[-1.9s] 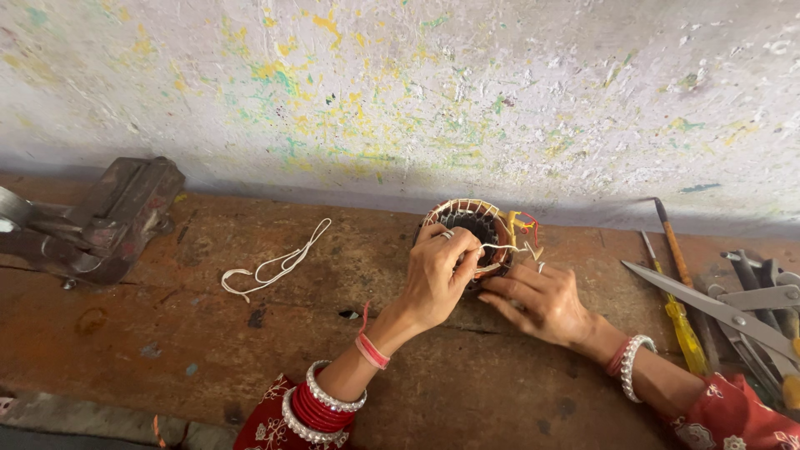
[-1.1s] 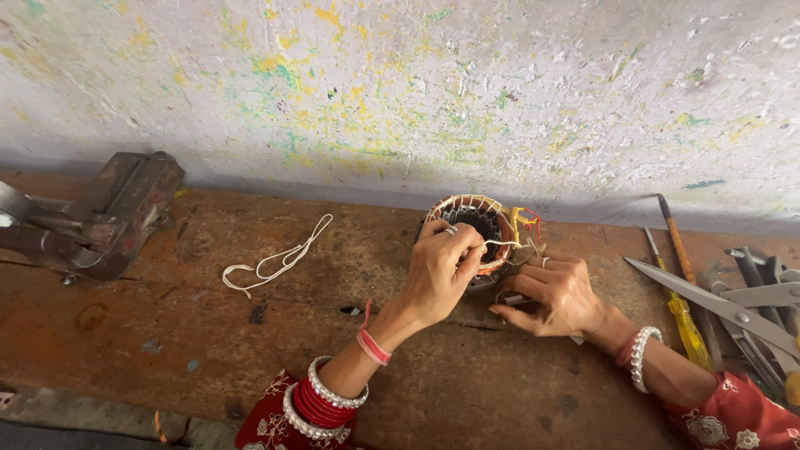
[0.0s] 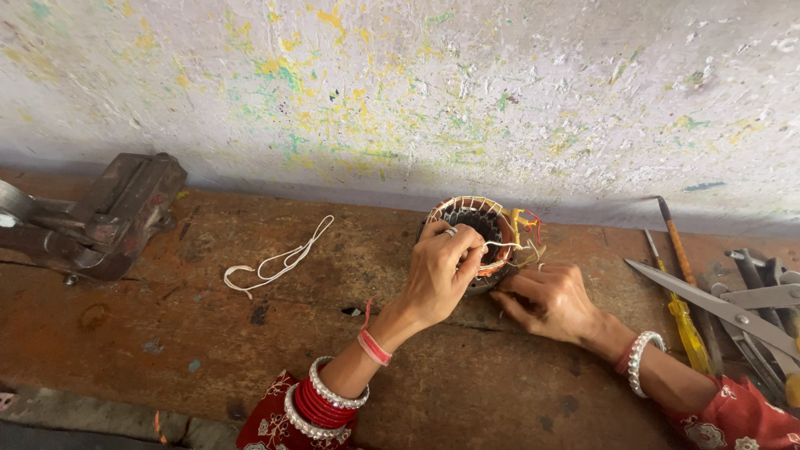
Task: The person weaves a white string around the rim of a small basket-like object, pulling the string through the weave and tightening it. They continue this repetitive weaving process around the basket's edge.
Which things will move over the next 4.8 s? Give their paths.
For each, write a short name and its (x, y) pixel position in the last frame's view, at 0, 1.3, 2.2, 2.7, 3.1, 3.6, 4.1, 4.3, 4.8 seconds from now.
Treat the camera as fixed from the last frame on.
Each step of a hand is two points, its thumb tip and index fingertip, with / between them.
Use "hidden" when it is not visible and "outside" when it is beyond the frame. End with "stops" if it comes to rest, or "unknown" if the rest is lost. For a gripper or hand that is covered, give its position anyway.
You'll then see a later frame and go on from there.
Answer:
white lacing string: (504, 244) (504, 242) (506, 243) (501, 241) (495, 239) (489, 230) (488, 235) (489, 231) (489, 218)
left hand: (481, 245)/(475, 254) (481, 244)/(478, 248) (480, 243)/(479, 245) (482, 243)/(478, 244) (479, 244)/(473, 243) (477, 236)/(474, 231) (477, 240)/(472, 236) stops
right hand: (500, 298)/(505, 292) (498, 290)/(501, 281) (505, 290)/(487, 282) (497, 282)/(495, 266) (494, 284)/(488, 252) (489, 284)/(484, 255) (480, 290)/(480, 269) (483, 277)/(481, 265) (504, 232)/(484, 218)

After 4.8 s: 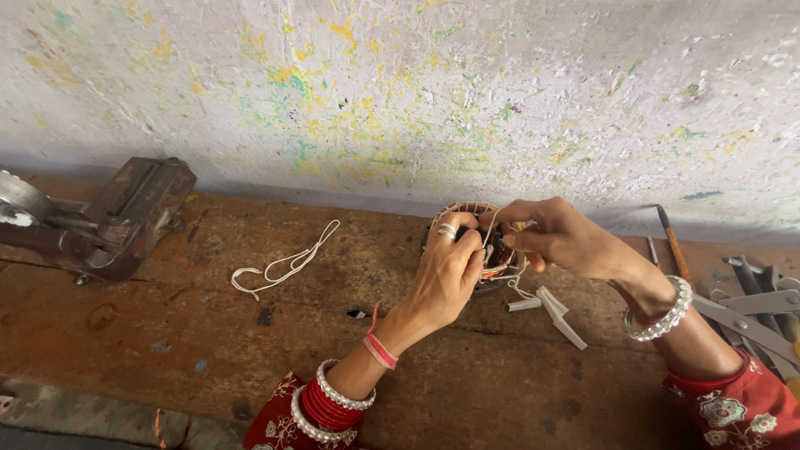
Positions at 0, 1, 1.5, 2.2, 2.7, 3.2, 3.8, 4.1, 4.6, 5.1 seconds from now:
white lacing string: (492, 230) (530, 250) (509, 257) (510, 267) (502, 276) (501, 280) (493, 256) (495, 259) (500, 287) (510, 290)
right hand: (508, 243)/(487, 230) (608, 178)/(582, 172) (518, 248)/(504, 228) (525, 264)/(515, 253) (489, 296)/(502, 275) (528, 339)/(524, 345) (494, 281)/(507, 262) (502, 277)/(505, 265) (514, 316)/(519, 309) (532, 304)/(536, 305)

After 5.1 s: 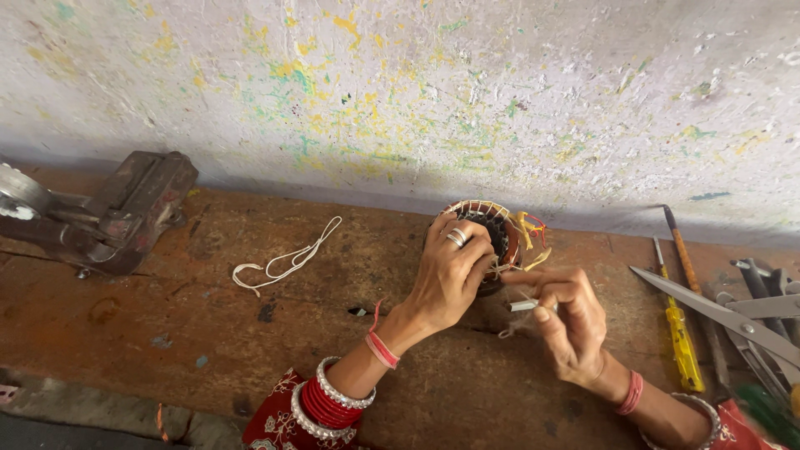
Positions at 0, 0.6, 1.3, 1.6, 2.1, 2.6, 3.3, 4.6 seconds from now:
white lacing string: (515, 290) (520, 284) (515, 292) (531, 272) (494, 248) (501, 248) (506, 249) (511, 254)
left hand: (491, 256)/(489, 253) (504, 279)/(496, 263) (510, 279)/(495, 266) (508, 276)/(497, 273) (510, 292)/(492, 266) (506, 277)/(485, 275) (503, 289)/(470, 278) (509, 262)/(497, 258)
right hand: (537, 305)/(541, 306) (560, 302)/(563, 301) (535, 314)/(538, 318) (558, 249)/(558, 256) (476, 186)/(482, 190) (489, 185)/(495, 193) (499, 194)/(501, 201) (498, 225)/(500, 223)

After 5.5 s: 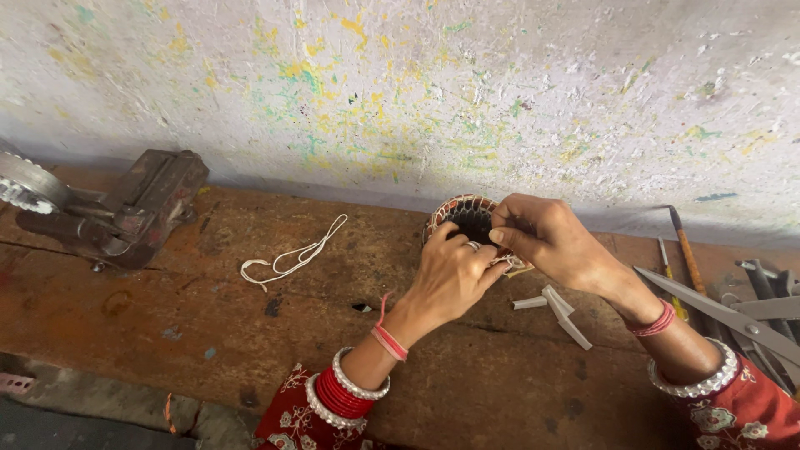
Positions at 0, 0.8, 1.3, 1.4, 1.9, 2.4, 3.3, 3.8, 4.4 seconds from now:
white lacing string: (508, 257) (503, 256) (497, 257) (497, 258) (497, 260) (499, 256) (479, 264) (502, 252) (506, 259)
left hand: (507, 265)/(491, 261) (501, 267)/(487, 256) (496, 270)/(478, 255) (496, 272)/(478, 258) (499, 274)/(477, 262) (474, 263)/(478, 259) (483, 282)/(476, 265) (481, 262)/(477, 260) (484, 248)/(476, 250)
right hand: (496, 236)/(500, 235) (497, 223)/(498, 227) (494, 224)/(495, 227) (495, 226)/(496, 229) (498, 226)/(499, 229) (501, 217)/(502, 223) (486, 250)/(489, 249) (511, 198)/(510, 204) (527, 243)/(521, 241)

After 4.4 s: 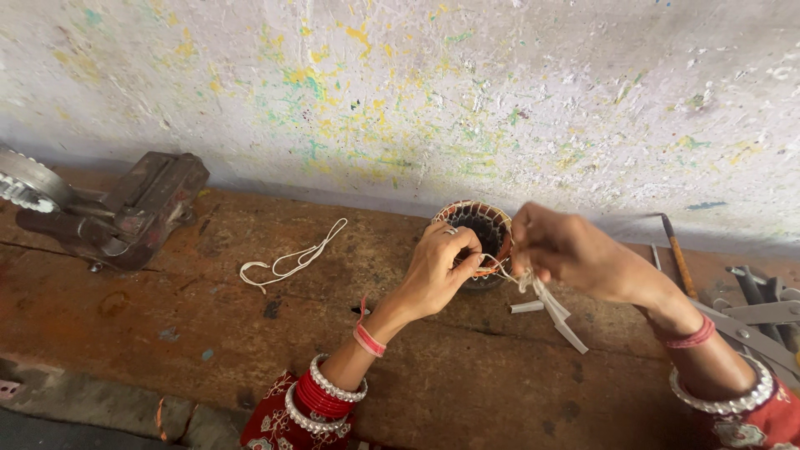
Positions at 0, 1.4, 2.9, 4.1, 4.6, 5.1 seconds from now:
white lacing string: (502, 267) (497, 269) (497, 270) (487, 266) stops
right hand: (523, 252)/(517, 250) (515, 287)/(504, 279) (516, 281)/(508, 273) (509, 292)/(507, 284) (502, 288)/(502, 282) (500, 285)/(500, 280)

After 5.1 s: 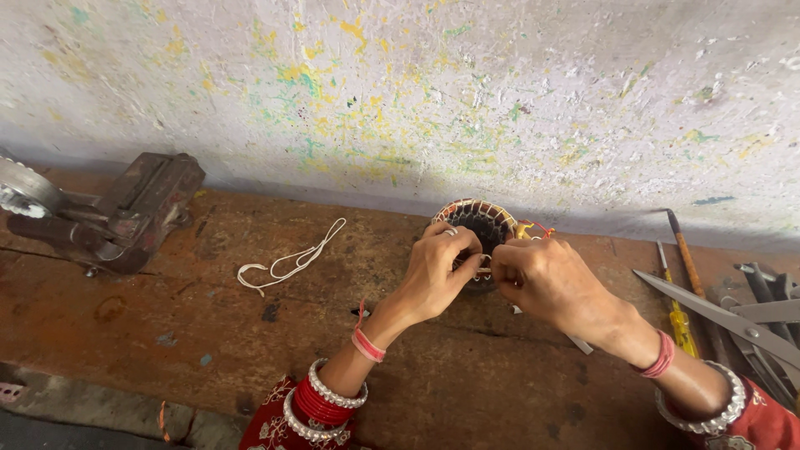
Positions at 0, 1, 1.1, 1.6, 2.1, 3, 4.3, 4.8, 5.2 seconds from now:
white lacing string: (485, 264) (499, 283) (499, 283) (491, 238) (481, 248) (476, 256) (476, 255) (472, 247) (481, 246)
right hand: (502, 281)/(502, 276) (503, 266)/(489, 262) (504, 270)/(487, 267) (507, 263)/(484, 244) (491, 245)/(485, 237) (470, 257)/(473, 256) (479, 238)/(490, 231) (476, 232)/(484, 223) (490, 233)/(496, 226)

